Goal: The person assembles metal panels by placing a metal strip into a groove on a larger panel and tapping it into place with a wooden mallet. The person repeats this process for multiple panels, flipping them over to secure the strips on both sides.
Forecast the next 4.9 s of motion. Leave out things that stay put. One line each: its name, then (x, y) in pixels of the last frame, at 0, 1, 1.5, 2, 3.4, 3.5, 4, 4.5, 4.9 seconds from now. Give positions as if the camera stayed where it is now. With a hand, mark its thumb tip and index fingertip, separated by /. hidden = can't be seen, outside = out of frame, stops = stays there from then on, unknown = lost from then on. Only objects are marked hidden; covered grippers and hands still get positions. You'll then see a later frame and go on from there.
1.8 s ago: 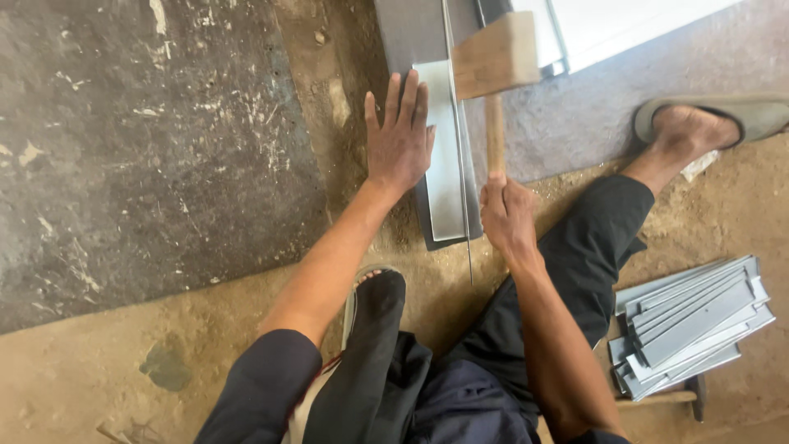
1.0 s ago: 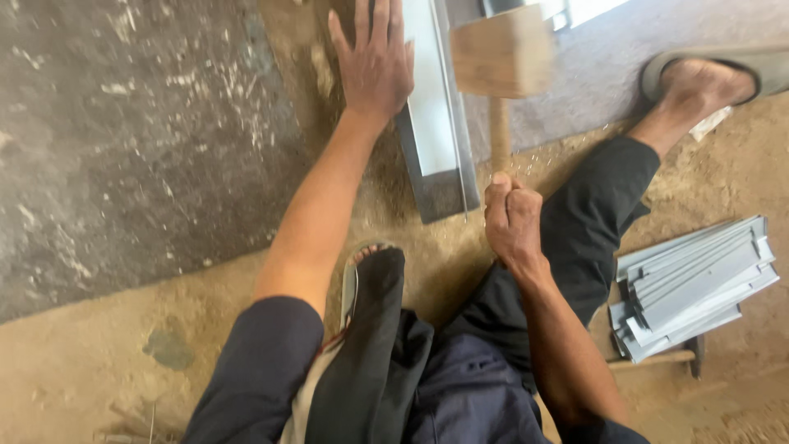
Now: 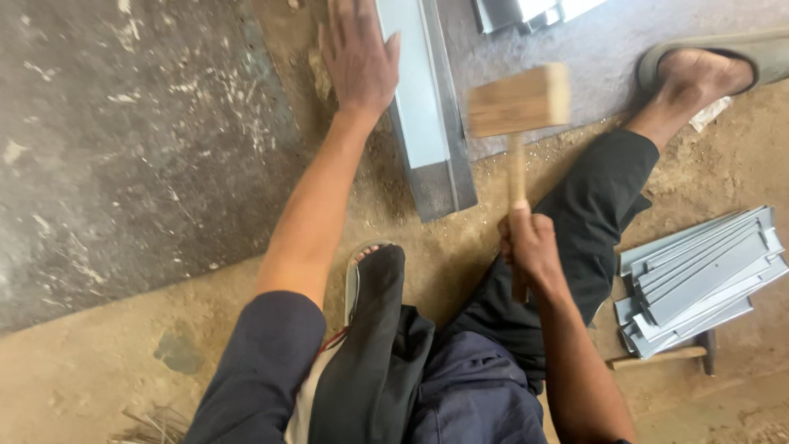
wooden mallet: (517, 123) (536, 178) stops
thin metal rod: (440, 99) (544, 210) (547, 190) (567, 169) (505, 118) (503, 136) (548, 180) (440, 111) (441, 109)
narrow metal strip: (413, 76) (303, 231) (337, 192) (609, 209) (699, 268) stops
large metal panel: outside outside outside outside outside outside outside (321, 137) (315, 121)
left hand: (395, 33)/outside (331, 213)/(331, 212) (324, 171)/(327, 173) (541, 227)/(539, 196) outside outside (270, 10)/outside (221, 198)/(211, 187) (214, 192)/(205, 184)
right hand: (516, 209)/(504, 240) outside (677, 39)/(664, 40) (545, 267)/(580, 272) (426, 236)/(427, 228) (427, 224)/(420, 227) (507, 222)/(487, 244) (448, 271)/(443, 288) (462, 236)/(453, 255)

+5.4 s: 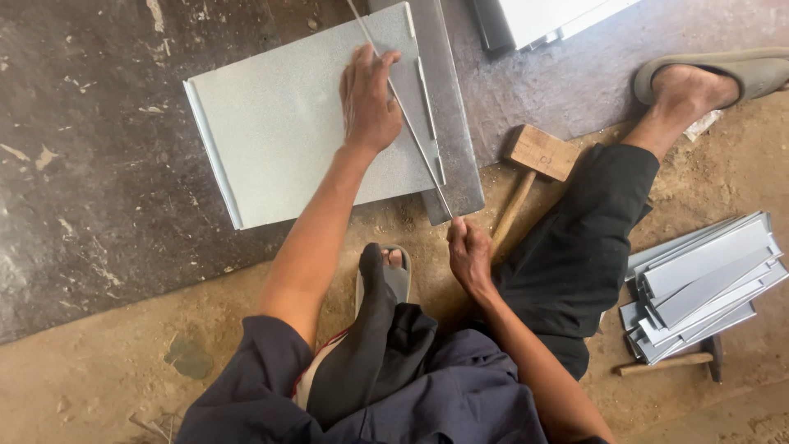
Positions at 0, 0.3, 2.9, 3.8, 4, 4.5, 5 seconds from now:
wooden mallet: (533, 170) (533, 170) (485, 166) outside outside outside (447, 4)
thin metal rod: (402, 111) (436, 130) (435, 86) stops
left hand: (380, 97)/(398, 51) (426, 126)/(436, 85) (446, 101)/(442, 81) (459, 101)/(442, 74) (461, 103)/(443, 75) (453, 101)/(444, 78) (460, 105)/(446, 80)
right hand: (458, 220)/(453, 237) (459, 231)/(453, 246) (493, 235)/(492, 252) (469, 86)/(475, 116) (467, 93)/(475, 121) (473, 91)/(481, 119) (466, 97)/(472, 119)

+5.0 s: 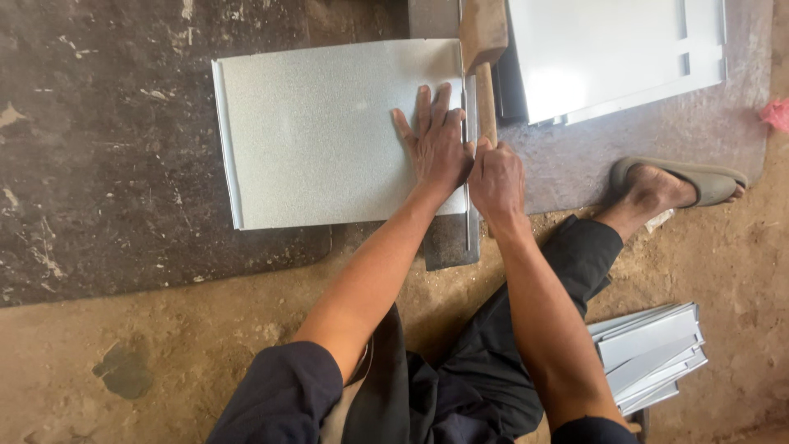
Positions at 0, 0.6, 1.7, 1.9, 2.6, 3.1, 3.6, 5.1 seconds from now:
wooden mallet: (483, 55) (518, 47) (495, 121) (488, 138) (491, 146) (496, 116) (514, 109) (501, 104)
left hand: (469, 149)/(461, 123) (466, 146)/(460, 120) (444, 151)/(442, 79) (442, 151)/(441, 79) (436, 121)/(447, 60) (447, 152)/(444, 78) (440, 165)/(443, 80) (442, 164)/(444, 78)
right hand: (481, 144)/(480, 165) (498, 136)/(485, 165) (488, 205)/(487, 222) (484, 223)/(483, 240) (486, 227)/(485, 249) (491, 195)/(488, 221) (509, 193)/(493, 221) (494, 194)/(488, 217)

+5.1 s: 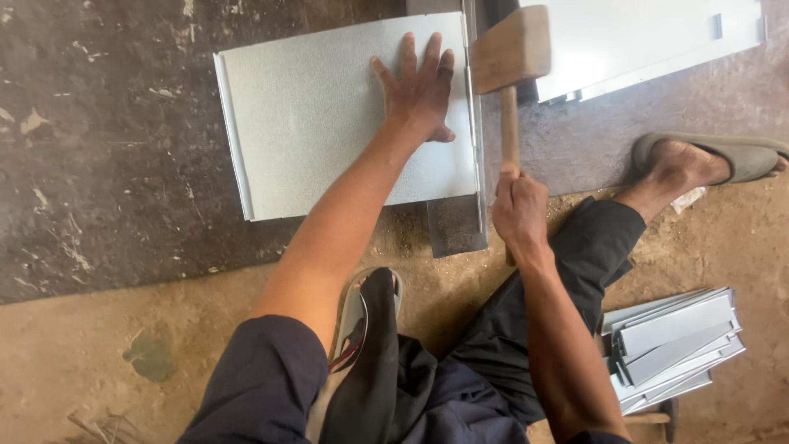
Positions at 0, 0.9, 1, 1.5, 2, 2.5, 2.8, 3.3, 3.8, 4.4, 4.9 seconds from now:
wooden mallet: (509, 76) (473, 103) (476, 123) (470, 213) (466, 224) (467, 222) (479, 183) (480, 175) (465, 158) (479, 157) (483, 130)
thin metal rod: (472, 113) (458, 84) (468, 96) (565, 181) (573, 203) (572, 185) (606, 183) (585, 172) (572, 163) (606, 167) (589, 147)
large metal panel: (349, 116) (345, 110) (332, 97) (400, 127) (424, 158) (427, 155) (467, 139) (432, 140) (426, 135) (453, 145) (449, 134)
left hand: (449, 145)/(448, 53) (312, 163)/(316, 145) (313, 184)/(317, 149) (415, 183)/(415, 171) (432, 189)/(431, 179) (429, 199)/(431, 188) (436, 205)/(436, 193) (421, 208)/(423, 199) (419, 206)/(419, 200) (431, 211)/(428, 205) (430, 214)/(429, 203)
right hand: (505, 174)/(499, 198) (470, 183)/(470, 208) (475, 207)/(470, 228) (465, 281)/(459, 304) (462, 286)/(458, 299) (462, 287)/(457, 301) (468, 255)/(461, 270) (462, 251)/(455, 272) (455, 237)/(450, 258) (455, 231)/(448, 250) (458, 212)/(449, 232)

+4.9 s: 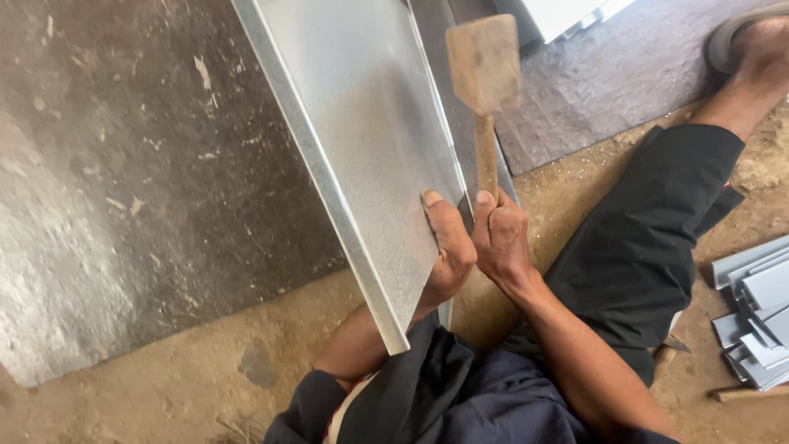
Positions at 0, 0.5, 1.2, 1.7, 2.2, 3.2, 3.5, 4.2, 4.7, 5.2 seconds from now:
wooden mallet: (485, 94) (467, 65) (436, 28) (444, 4) (414, 3) (433, 76) (455, 105) (511, 174) (520, 85) outside
thin metal rod: (441, 111) (435, 95) (424, 87) (419, 82) (413, 67) (427, 100) (439, 120) (433, 107) (453, 64) (461, 73)
large metal panel: (364, 130) (367, 124) (365, 117) (347, 112) (323, 115) (319, 122) (309, 124) (252, 130) (329, 139) (339, 145)
left hand: (425, 203)/(419, 193) (426, 199)/(425, 191) (432, 202)/(431, 194) (425, 198)/(428, 194) (419, 206)/(423, 200) (413, 195)/(413, 191) (415, 191)/(412, 186) (369, 218)/(366, 200) (346, 210)/(320, 189) (355, 216)/(336, 204)
right hand: (479, 189)/(478, 211) (472, 170)/(477, 196) (458, 127)/(465, 153) (455, 111)/(464, 143) (443, 110)/(457, 145) (470, 166)/(482, 194) (486, 201)/(500, 231) (530, 250)/(536, 273) (532, 173)/(531, 210) (493, 92)/(499, 136)

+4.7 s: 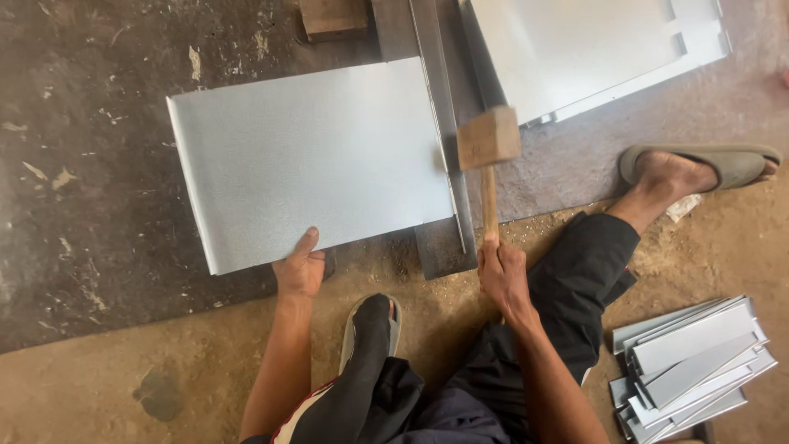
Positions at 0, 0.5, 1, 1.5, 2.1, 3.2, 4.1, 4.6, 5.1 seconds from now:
wooden mallet: (488, 160) (457, 77) (470, 128) (475, 182) (492, 228) (536, 235) stops
thin metal rod: (439, 130) (441, 138) (447, 159) (449, 179) (449, 188) (483, 244) (684, 252) (552, 215) (516, 257)
large metal panel: (314, 164) (319, 171) (316, 166) (313, 170) (314, 174) (311, 172) (100, 145) (337, 179) (347, 184)
left hand: (315, 234)/(291, 208) (318, 242)/(300, 227) (318, 244)/(298, 223) (315, 243)/(294, 220) (313, 243)/(293, 222) (321, 257)/(332, 266) (152, 249)/(140, 232) (255, 231)/(252, 220) (426, 249)/(429, 226)
right hand: (489, 234)/(483, 266) (469, 161)/(467, 197) (479, 208)/(476, 239) (487, 259)/(485, 286) (495, 302)/(491, 330) (470, 242)/(492, 250) (689, 329)/(676, 352) (649, 364)/(639, 368) (579, 272)/(603, 276)

